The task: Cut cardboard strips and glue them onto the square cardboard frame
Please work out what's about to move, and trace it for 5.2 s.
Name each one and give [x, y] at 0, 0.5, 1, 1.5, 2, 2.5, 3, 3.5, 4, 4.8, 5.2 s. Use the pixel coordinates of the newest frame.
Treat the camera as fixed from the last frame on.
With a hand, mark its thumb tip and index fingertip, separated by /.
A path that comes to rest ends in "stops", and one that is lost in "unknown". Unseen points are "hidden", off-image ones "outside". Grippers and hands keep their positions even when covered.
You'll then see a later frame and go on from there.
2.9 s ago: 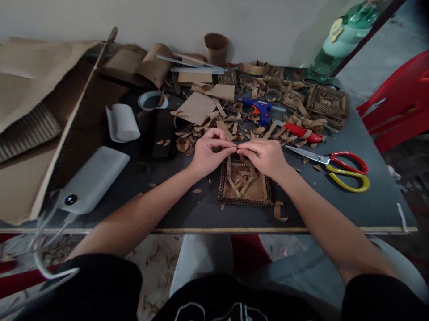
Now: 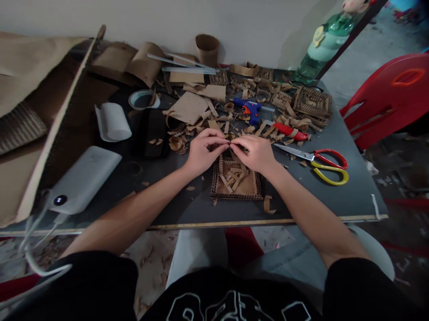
left hand: [227, 145]/[230, 143] [227, 144]/[230, 140] [226, 144]/[228, 142] [228, 145]/[225, 142] [230, 150]/[228, 144] stops
right hand: [231, 145]/[228, 145] [233, 142]/[228, 141] [229, 144]/[227, 144] [225, 148]/[224, 145] [227, 144]/[225, 151] [223, 147]/[228, 154] [222, 147]/[226, 155] [222, 152]/[227, 156] [224, 147]/[226, 152] [221, 152]/[226, 154] [223, 145]/[225, 153]

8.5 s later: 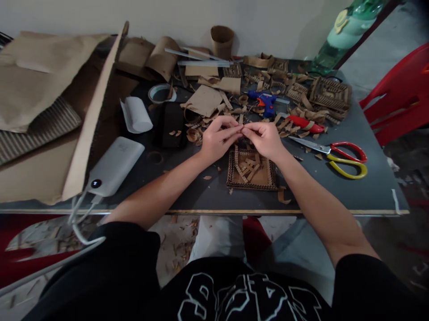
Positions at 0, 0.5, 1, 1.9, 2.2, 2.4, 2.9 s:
small cardboard strip piece: [243, 129] [244, 138] [243, 133] [243, 137] [242, 140] [242, 136] [241, 135]
left hand: [242, 134]/[244, 128] [242, 140]/[244, 136] [241, 137]/[244, 131] [242, 141]/[245, 134] [240, 141]/[242, 138] [240, 138]/[241, 136] [239, 136]/[240, 133]
right hand: [239, 129]/[237, 136] [235, 143]/[242, 144] [234, 134]/[238, 141] [233, 141]/[237, 142] [235, 146]/[239, 145] [238, 135]/[242, 142] [235, 138]/[240, 140]

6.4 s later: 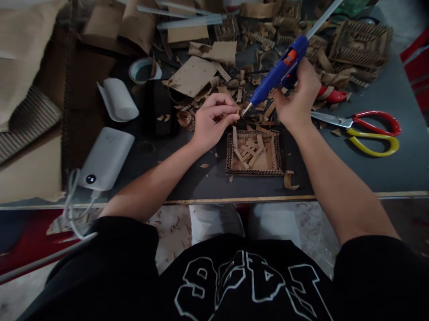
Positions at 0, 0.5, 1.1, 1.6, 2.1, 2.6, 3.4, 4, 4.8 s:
blue hot glue gun: [280, 73] [280, 72] [280, 72] [283, 70] [292, 62] [278, 70] [276, 72] [277, 72] [274, 70]
right hand: [270, 88]/[280, 59] [271, 89]/[283, 61] [273, 87]/[281, 61] [269, 88]/[279, 59] [273, 85]/[289, 57] [269, 92]/[280, 69] [262, 91]/[275, 61] [259, 91]/[275, 65] [257, 92]/[272, 77]

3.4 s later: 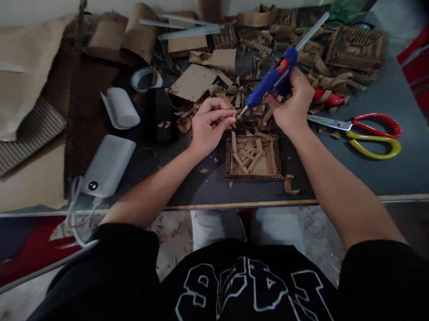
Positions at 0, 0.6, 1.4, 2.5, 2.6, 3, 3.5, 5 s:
right hand: [260, 96]/[272, 67] [257, 97]/[271, 71] [255, 97]/[269, 83] [257, 93]/[270, 76] [257, 94]/[270, 77] [257, 95]/[270, 81] [257, 95]/[272, 84] [256, 98]/[272, 87]

